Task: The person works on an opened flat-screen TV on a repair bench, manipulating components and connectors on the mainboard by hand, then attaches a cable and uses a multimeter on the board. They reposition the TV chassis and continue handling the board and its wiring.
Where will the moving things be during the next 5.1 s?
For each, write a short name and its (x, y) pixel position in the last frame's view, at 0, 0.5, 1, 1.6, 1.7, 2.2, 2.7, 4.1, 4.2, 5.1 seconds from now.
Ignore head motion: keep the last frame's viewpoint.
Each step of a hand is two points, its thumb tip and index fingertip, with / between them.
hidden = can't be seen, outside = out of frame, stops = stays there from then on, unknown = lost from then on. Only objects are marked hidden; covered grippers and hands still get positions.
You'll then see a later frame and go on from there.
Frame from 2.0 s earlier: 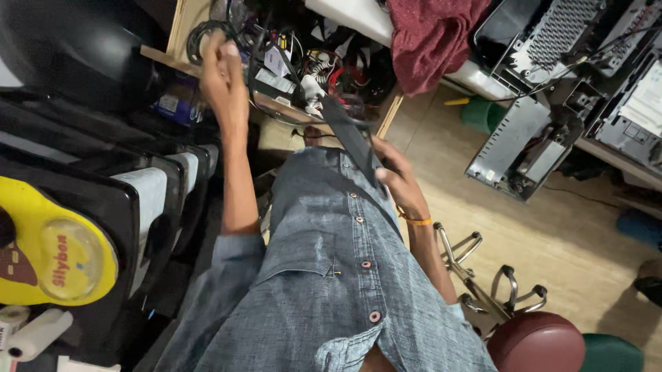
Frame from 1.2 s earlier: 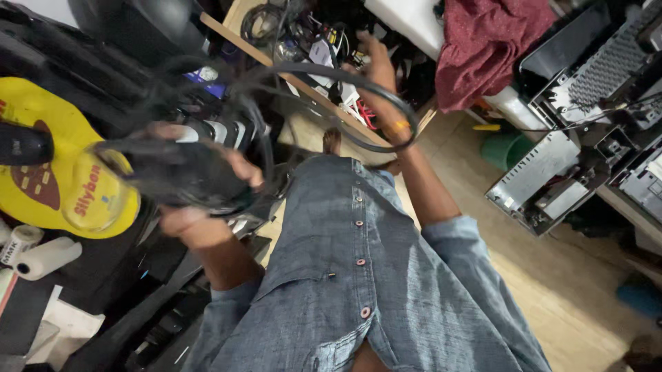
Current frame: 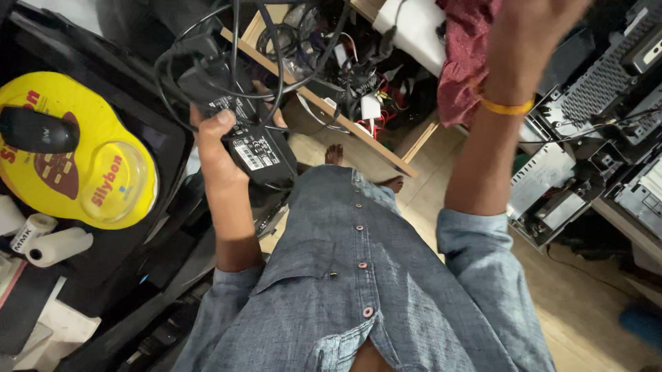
black power adapter with cables: (244, 129) (282, 105) (417, 176) outside outside outside outside outside outside outside
left hand: (226, 119)/(229, 76) (277, 83)/(268, 45) (405, 219)/(447, 143) outside outside outside outside outside outside outside

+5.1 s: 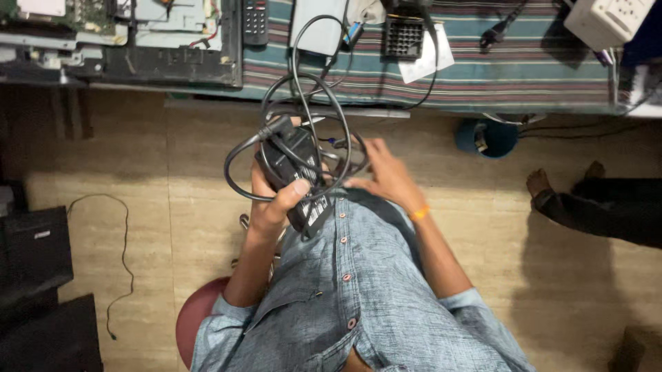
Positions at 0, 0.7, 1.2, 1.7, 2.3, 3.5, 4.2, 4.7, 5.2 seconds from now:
black power adapter with cables: (297, 181) (225, 205) (233, 213) (254, 209) (247, 171) (221, 189) (278, 145) (270, 141) (204, 167)
left hand: (301, 184)/(289, 123) (247, 210)/(213, 148) (263, 227)/(224, 156) (280, 225)/(247, 155) (253, 165)/(220, 134) (229, 176)/(208, 165) (303, 150)/(267, 121) (294, 150)/(264, 125) (218, 166)/(177, 160)
right hand: (357, 178)/(363, 143) outside unknown

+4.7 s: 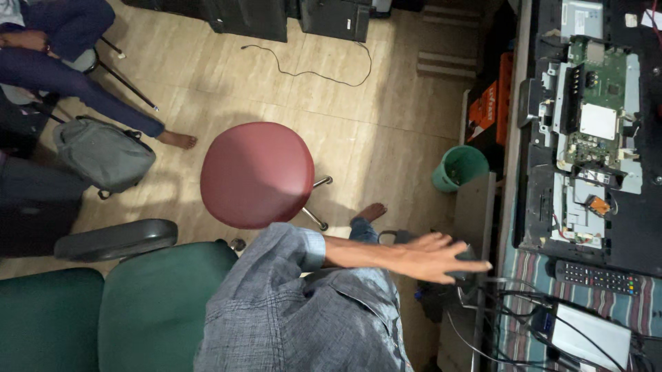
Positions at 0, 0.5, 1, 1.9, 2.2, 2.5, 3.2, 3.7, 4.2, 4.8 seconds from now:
black power adapter with cables: (461, 265) (449, 207) (591, 257) outside outside outside outside outside hidden hidden
left hand: (448, 283)/(484, 267) (451, 220)/(459, 187) (563, 288)/(610, 319) (498, 224)/(486, 231) (523, 163)/(508, 172) (572, 203)/(571, 216) (533, 107)/(529, 110) (490, 127)/(485, 130) (493, 129)/(488, 130) (496, 130)/(487, 132)

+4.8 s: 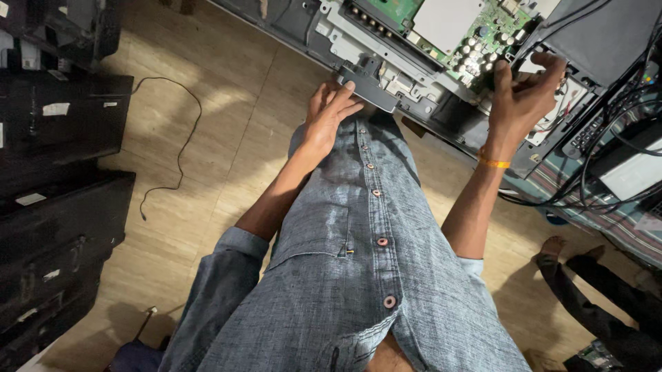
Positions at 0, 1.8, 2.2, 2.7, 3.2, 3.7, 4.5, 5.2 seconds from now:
right hand: (503, 69)/(532, 64) (517, 67)/(518, 70) (560, 91)/(560, 86) (464, 159)/(463, 151) (417, 170)/(419, 165) (511, 136)/(515, 132) (507, 121)/(513, 113) (507, 120)/(512, 113)

